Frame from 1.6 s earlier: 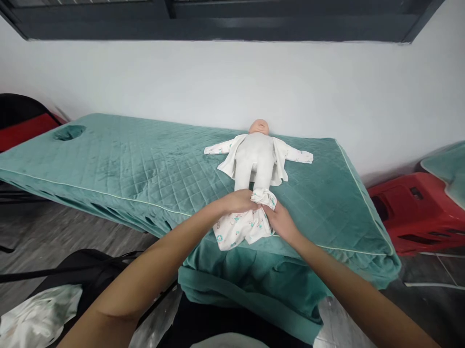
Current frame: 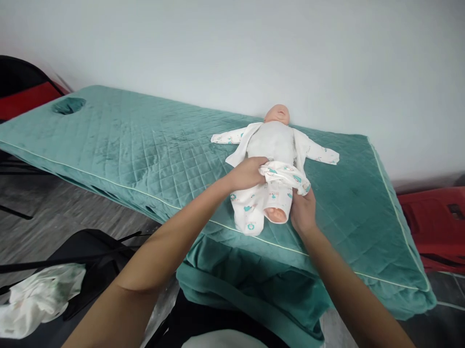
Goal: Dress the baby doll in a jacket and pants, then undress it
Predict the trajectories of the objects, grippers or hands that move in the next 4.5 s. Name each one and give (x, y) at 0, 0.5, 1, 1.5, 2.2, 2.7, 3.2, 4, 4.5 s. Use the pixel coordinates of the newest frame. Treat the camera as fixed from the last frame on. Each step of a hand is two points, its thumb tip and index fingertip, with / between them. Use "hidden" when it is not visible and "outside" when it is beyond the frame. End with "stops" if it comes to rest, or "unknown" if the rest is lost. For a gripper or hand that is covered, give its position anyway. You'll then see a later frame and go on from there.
white patterned baby pants: (267, 195) (256, 194) (254, 191) (251, 191) (255, 188) (252, 191) stops
left hand: (268, 178)/(271, 175) (253, 180)/(254, 172) (245, 184)/(252, 173) (241, 173)/(241, 171) (246, 176)/(246, 168) (248, 181)/(249, 170) (241, 180)/(246, 173) (241, 175)/(247, 173) (243, 181)/(251, 174)
right hand: (291, 186)/(293, 177) (270, 189)/(270, 172) (252, 166)/(259, 168) (252, 172)/(251, 171) (257, 166)/(259, 162) (253, 170)/(255, 168) (253, 182)/(246, 179) (252, 183)/(242, 178) (257, 177)/(251, 170)

